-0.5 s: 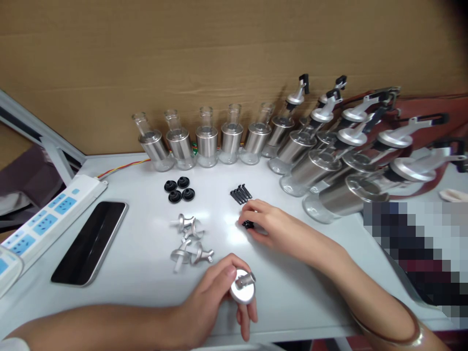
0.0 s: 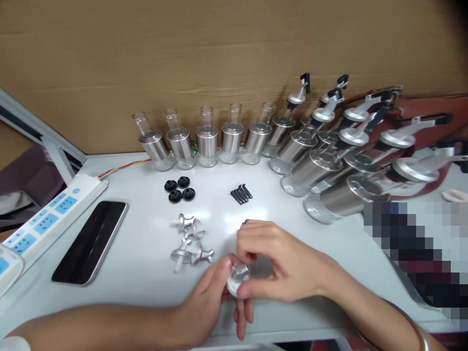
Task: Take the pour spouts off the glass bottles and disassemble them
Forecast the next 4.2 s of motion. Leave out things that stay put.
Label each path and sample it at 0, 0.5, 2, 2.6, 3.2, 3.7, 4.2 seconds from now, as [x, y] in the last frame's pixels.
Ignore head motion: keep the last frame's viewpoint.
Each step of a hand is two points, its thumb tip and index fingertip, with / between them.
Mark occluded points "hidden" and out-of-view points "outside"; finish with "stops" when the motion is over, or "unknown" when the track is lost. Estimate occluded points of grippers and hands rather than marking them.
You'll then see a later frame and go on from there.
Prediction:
silver pour spout body: [238, 279] [236, 298] [251, 206] [253, 202] [228, 223] [203, 234] [201, 239]
right hand: [230, 288]/[251, 274] [230, 307]/[252, 311] [261, 208]/[253, 234] [263, 202]/[253, 232] [235, 228]/[229, 234] [219, 265]/[213, 250] [223, 276]/[216, 267]

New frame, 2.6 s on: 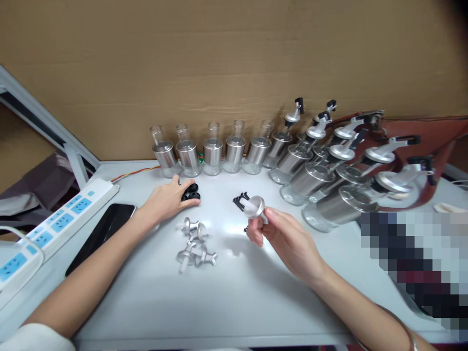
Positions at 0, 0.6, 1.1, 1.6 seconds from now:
silver pour spout body: [254, 207] [231, 226] [207, 238] [205, 243]
left hand: [199, 199]/[192, 184] [198, 196]/[192, 168] [193, 285]/[213, 218] [193, 271]/[203, 237]
right hand: [263, 206]/[254, 233] [238, 230]/[232, 236] [222, 267]/[216, 253] [226, 277]/[219, 269]

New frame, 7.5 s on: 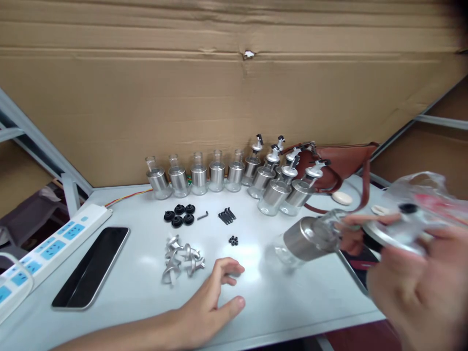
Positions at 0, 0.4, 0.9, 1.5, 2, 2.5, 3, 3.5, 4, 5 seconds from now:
glass bottle with steel sleeve: [306, 240] [303, 212] stops
silver pour spout body: [399, 232] [351, 188] [336, 197] [229, 282] [232, 292] [232, 293] [228, 277] [223, 267] [222, 267] [219, 264]
black spout lever: [203, 215] [203, 215] [203, 215] [203, 215] [222, 213] [240, 212] [233, 212] stops
small black spout cap: [408, 208] [375, 196] [345, 186] [223, 266] [228, 278] [228, 280] [225, 260] [226, 249] [232, 241] [239, 229]
black rubber stopper: [374, 240] [339, 194] hidden hidden hidden [221, 304] [218, 286] [216, 270] hidden hidden
left hand: [243, 299]/[239, 270] [242, 297]/[241, 274] [242, 294]/[240, 272] [231, 302]/[236, 284] [224, 316]/[239, 301] [222, 315]/[237, 300] [234, 290]/[227, 282] [222, 267]/[228, 269] [234, 271]/[230, 272] [224, 263]/[227, 271]
right hand: [370, 240]/[357, 232] [336, 190]/[351, 192] [321, 200]/[335, 201] [218, 227]/[222, 234] [217, 211]/[215, 216] [244, 214]/[242, 219] [241, 216]/[233, 215] [223, 243]/[222, 255] [222, 247]/[243, 255] [242, 228]/[239, 233]

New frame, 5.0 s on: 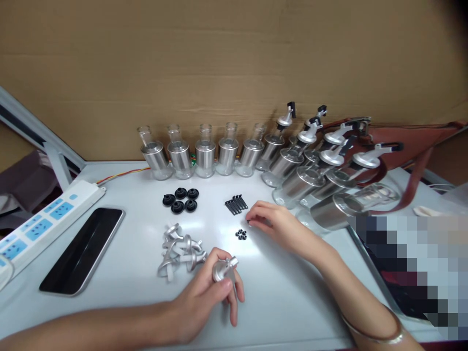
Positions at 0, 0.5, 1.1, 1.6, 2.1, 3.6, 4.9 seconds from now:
silver pour spout body: [223, 268] [224, 269] [224, 269] [224, 269] [224, 270] [225, 270] [236, 296]
small black spout cap: [248, 221] [243, 228] [242, 231] [243, 233] [241, 233] [243, 233] hidden
left hand: [231, 273]/[232, 275] [231, 274]/[231, 274] [232, 275]/[232, 274] [234, 275]/[232, 275] [234, 274]/[231, 274] [234, 275]/[232, 276] [234, 276]/[217, 310]
right hand: [251, 221]/[247, 226] [250, 228]/[238, 230] [247, 239]/[238, 233] [251, 238]/[241, 234] [250, 237]/[236, 232] [250, 238]/[234, 237] [226, 345]/[250, 296]

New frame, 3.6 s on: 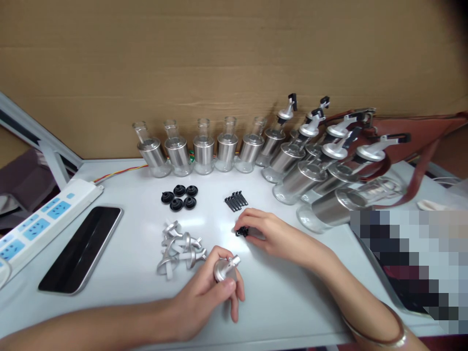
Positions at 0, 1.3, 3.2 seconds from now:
silver pour spout body: [224, 268] [236, 294] [261, 217]
left hand: [234, 273]/[232, 274] [234, 274]/[216, 308] unknown
right hand: [250, 234]/[234, 234] [225, 345]/[250, 294] [280, 218]/[275, 234]

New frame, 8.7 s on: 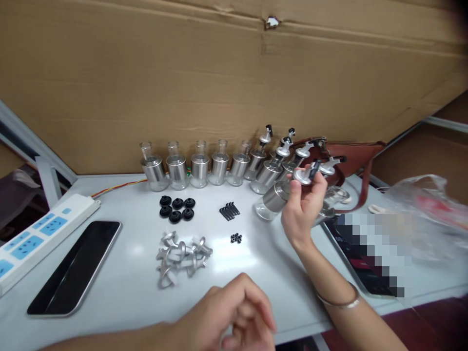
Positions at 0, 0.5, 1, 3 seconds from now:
steel-sleeved glass bottle with pour spout: [278, 196] [263, 260] [251, 275] [261, 272]
left hand: [269, 343]/[265, 324] [261, 334]/[232, 247] [259, 332]/[250, 244] unknown
right hand: [296, 180]/[307, 168] [295, 213]/[278, 195] [265, 221]/[245, 208] [280, 220]/[261, 207]

